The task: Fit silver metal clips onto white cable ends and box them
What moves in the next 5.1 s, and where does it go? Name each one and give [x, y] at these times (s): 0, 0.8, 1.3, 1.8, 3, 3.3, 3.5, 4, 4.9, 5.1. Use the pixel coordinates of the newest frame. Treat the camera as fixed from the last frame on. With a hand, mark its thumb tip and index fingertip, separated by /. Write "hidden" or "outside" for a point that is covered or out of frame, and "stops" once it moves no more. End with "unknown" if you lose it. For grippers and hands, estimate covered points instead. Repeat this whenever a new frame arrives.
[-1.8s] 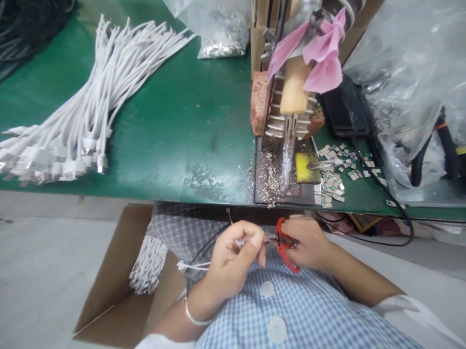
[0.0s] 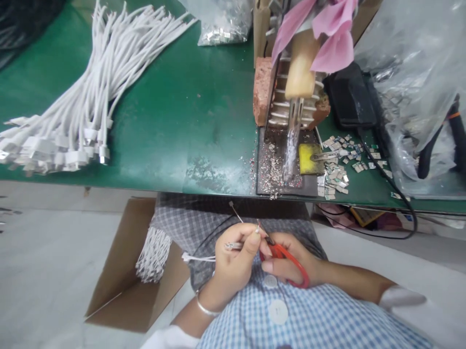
red-handled scissors: [282, 254] [280, 241] [285, 246] [290, 244] [303, 263] [286, 242] [282, 244] [283, 248] [288, 242] [293, 242]
small bunch of white cables: [210, 259] [208, 263] [211, 255] [212, 245] [216, 248] [216, 251] [217, 251] [219, 256] [216, 261] [214, 262]
left hand: [257, 237]/[264, 238] [253, 242]/[263, 247] [260, 241]/[269, 245] [260, 244]/[277, 235] [270, 251]/[275, 250] [267, 240]/[273, 245] [265, 239]/[272, 243] [262, 237]/[268, 237] [273, 241]/[283, 263] [283, 249]/[287, 267]
right hand: [260, 271]/[274, 262] [263, 251]/[277, 250] [278, 246]/[294, 250] [288, 242]/[299, 249] [291, 280]/[301, 270] [278, 244]/[294, 247] [271, 249]/[288, 247] [265, 253]/[276, 255] [284, 240]/[297, 245] [295, 244]/[305, 245]

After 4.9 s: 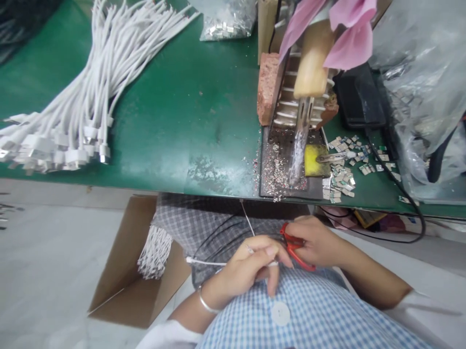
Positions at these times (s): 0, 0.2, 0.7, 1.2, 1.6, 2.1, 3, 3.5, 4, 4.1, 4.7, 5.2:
red-handled scissors: [291, 245] [296, 245] [296, 247] [300, 240] [294, 238] [293, 239] [291, 238] stops
left hand: [276, 244]/[286, 268] [286, 253]/[290, 271] [292, 253]/[282, 262] [268, 240]/[266, 244] [264, 237]/[268, 244] [271, 243]/[271, 247] [265, 235]/[270, 244] [267, 236]/[271, 245] [267, 237]/[270, 242] [268, 238]/[269, 242] [266, 231]/[269, 238] [266, 235]/[271, 242]
right hand: [287, 243]/[300, 248] [299, 247]/[309, 248] [296, 246]/[307, 251] [295, 240]/[309, 246] [289, 234]/[302, 244] [290, 234]/[300, 245] [291, 232]/[296, 242] [290, 233]/[295, 243] [286, 235]/[295, 246] [281, 237]/[294, 247] [278, 238]/[290, 243] [281, 236]/[293, 243]

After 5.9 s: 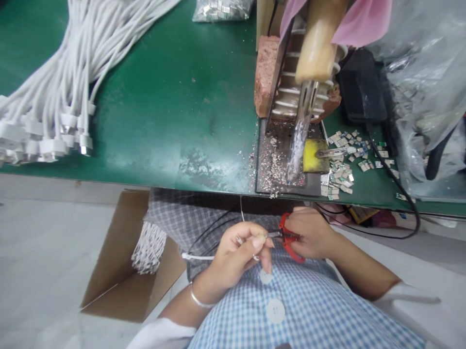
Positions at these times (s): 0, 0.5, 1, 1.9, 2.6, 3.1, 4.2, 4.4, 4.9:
red-handled scissors: [287, 237] [284, 240] [283, 242] [283, 239] [283, 240] [283, 240] [280, 243] [282, 253] [284, 234]
left hand: [264, 238]/[270, 247] [265, 242]/[268, 244] [259, 233]/[264, 236] [261, 234]/[265, 237] [262, 230]/[262, 235] [263, 231]/[263, 237] [257, 234]/[262, 237] [260, 238]/[265, 238] [262, 241]/[268, 242]
right hand: [283, 232]/[293, 242] [276, 236]/[289, 246] [272, 247]/[286, 246] [274, 232]/[289, 243] [270, 243]/[285, 244] [272, 238]/[288, 245] [262, 243]/[287, 244] [262, 255]/[284, 251] [262, 234]/[273, 255]

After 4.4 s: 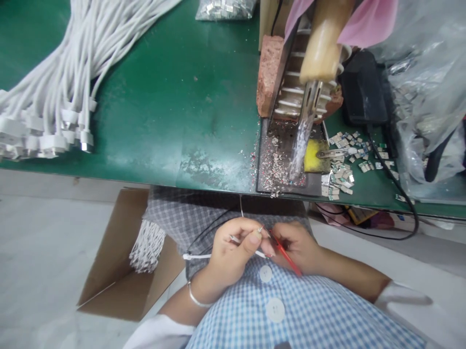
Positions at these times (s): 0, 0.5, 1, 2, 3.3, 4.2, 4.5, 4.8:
red-handled scissors: [282, 252] [285, 233] [292, 244] [290, 249] [285, 243] [289, 238] [286, 247] [292, 242]
small bunch of white cables: [207, 256] [217, 257] [210, 259] [211, 250] [212, 255] stops
left hand: [260, 236]/[265, 237] [263, 240]/[268, 241] [258, 232]/[267, 236] [266, 245]/[276, 251] [264, 234]/[269, 235] [268, 238]/[275, 241] [265, 233]/[272, 235] [267, 229]/[272, 236]
right hand: [262, 254]/[284, 251] [262, 233]/[273, 254] [274, 260]/[294, 245] [275, 260]/[298, 253] [278, 242]/[293, 245] [279, 234]/[297, 243] [264, 243]/[283, 248] [272, 248]/[292, 245]

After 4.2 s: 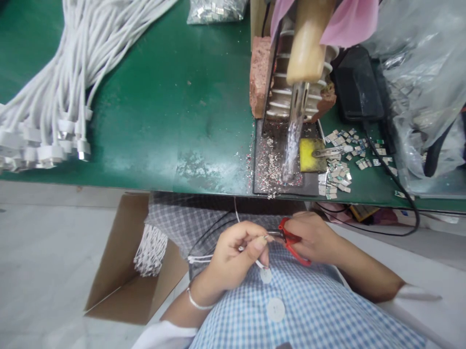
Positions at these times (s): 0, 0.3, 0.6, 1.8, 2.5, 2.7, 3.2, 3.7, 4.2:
red-handled scissors: [288, 238] [285, 248] [291, 242] [292, 237] [289, 236] [288, 237] [287, 242] stops
left hand: [266, 240]/[273, 243] [263, 235]/[270, 237] [264, 232]/[270, 237] [281, 242]/[267, 254] [268, 232]/[265, 237] stops
right hand: [278, 235]/[296, 243] [263, 245]/[283, 249] [271, 250]/[291, 245] [286, 234]/[301, 242] [276, 256]/[290, 239] [274, 255]/[289, 239] [272, 249]/[294, 244] [271, 242]/[292, 244] [271, 241]/[292, 244]

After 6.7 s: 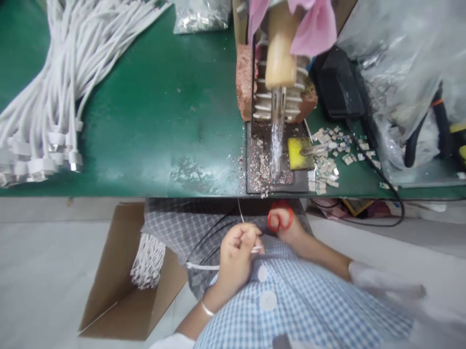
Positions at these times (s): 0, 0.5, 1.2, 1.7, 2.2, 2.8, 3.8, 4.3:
red-handled scissors: [280, 216] [276, 237] [280, 234] [280, 235] [276, 239] [280, 234] [278, 242] [288, 241]
right hand: [253, 225]/[256, 234] [266, 235]/[284, 239] [270, 234]/[286, 238] [269, 233]/[285, 238] [260, 240]/[279, 243] [271, 230]/[285, 238] [262, 246]/[284, 244] [267, 248]/[288, 242]

